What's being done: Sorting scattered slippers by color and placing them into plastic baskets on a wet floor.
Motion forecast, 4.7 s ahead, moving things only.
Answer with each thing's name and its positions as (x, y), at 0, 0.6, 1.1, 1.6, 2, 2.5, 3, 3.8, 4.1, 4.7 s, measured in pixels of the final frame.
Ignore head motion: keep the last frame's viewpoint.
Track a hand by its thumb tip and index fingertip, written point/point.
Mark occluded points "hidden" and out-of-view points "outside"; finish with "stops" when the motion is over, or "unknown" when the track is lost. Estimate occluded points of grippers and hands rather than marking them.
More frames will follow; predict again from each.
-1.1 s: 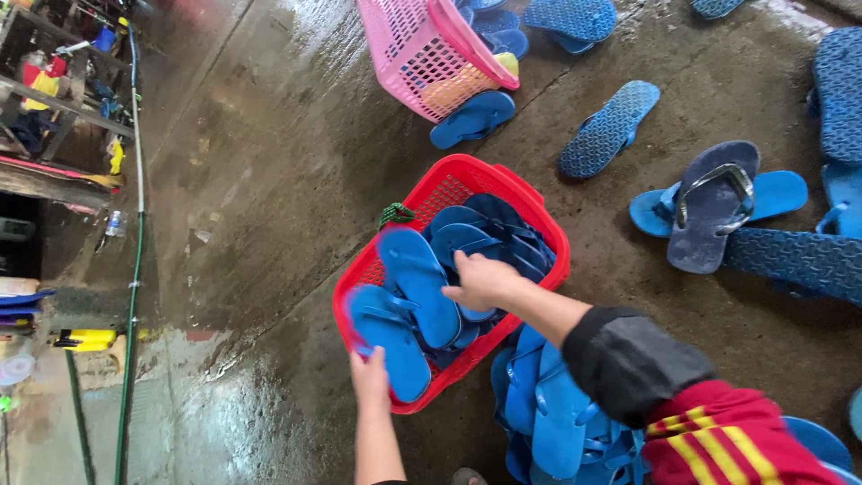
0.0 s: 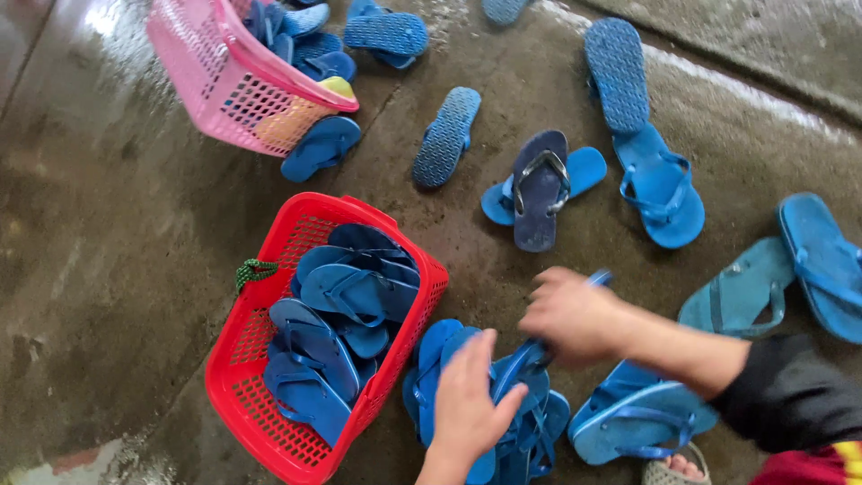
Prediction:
blue flip-flop: (307, 397) (289, 390) (301, 359) (311, 339) stops
blue flip-flop: (519, 366) (461, 383) stops
bright blue flip-flop: (660, 186) (660, 186) (665, 179) (597, 325) (579, 331) (602, 340) (612, 350) stops
pale teal flip-flop: (738, 292) (738, 292) (738, 292) (738, 292) (738, 292) (738, 292) (737, 274) (581, 313) (553, 378) (544, 351)
large blue flip-flop: (824, 265) (824, 265) (824, 265) (824, 265) (824, 265) (824, 265) (824, 265) (824, 265) (765, 239) (366, 319)
left hand: (513, 389)/(487, 340) (308, 413)/(265, 438) (335, 403)/(308, 399) (340, 379)/(315, 372) (343, 376)/(324, 370) (586, 422)/(581, 383) (560, 372)/(551, 325) (569, 346)/(562, 326) (535, 408)/(512, 367) (377, 349)/(377, 342)
right hand: (549, 333)/(546, 326) (528, 217)/(564, 189) (601, 234)/(626, 193) (616, 308)/(602, 262) (596, 336)/(555, 289) (616, 378)/(647, 375) (708, 302)/(718, 303) (697, 278)/(722, 263) (746, 292)/(824, 259) (519, 277)/(501, 222)

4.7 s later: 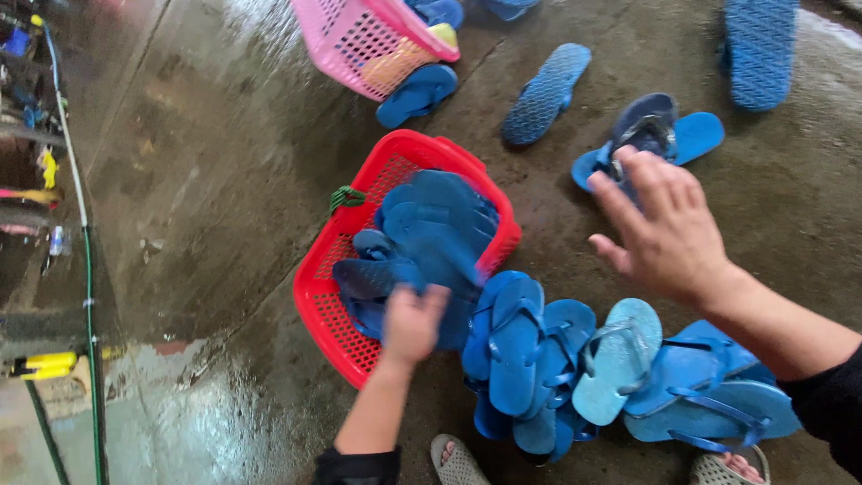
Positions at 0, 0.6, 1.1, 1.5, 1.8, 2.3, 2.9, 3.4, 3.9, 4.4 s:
large blue flip-flop: (438, 256) (350, 296) (343, 303) (355, 291) (355, 280) stops
blue flip-flop: hidden (419, 282) (357, 225) (381, 256) (390, 257) stops
blue flip-flop with patterned sole: (761, 43) (761, 43) (761, 43) (761, 43) (761, 43) (761, 43) (699, 77) (676, 179) (583, 239) (562, 322)
dark navy flip-flop: (641, 137) (641, 137) (641, 137) (641, 137) (641, 137) (641, 137) (641, 137) (657, 195) (535, 167) (557, 248)
sky blue flip-flop: (684, 140) (684, 140) (684, 140) (684, 140) (684, 140) (684, 140) (684, 140) (684, 140) (684, 140) (600, 182)
left hand: (442, 288)/(441, 283) (355, 325)/(334, 317) (361, 343)/(346, 330) (395, 342)/(380, 319) (400, 350)/(402, 338) (449, 308)/(448, 295) (589, 226)/(564, 223) (671, 228)/(670, 228) (593, 258)/(572, 251) (570, 332)/(546, 291)
right hand: (599, 243)/(594, 180) (432, 300)/(420, 271) (406, 235)/(412, 229) (416, 276)/(430, 249) (502, 221)/(504, 204) (705, 126)/(759, 95) (718, 126)/(723, 94) (693, 195)/(710, 192) (639, 301)/(628, 271) (629, 228)/(630, 168)

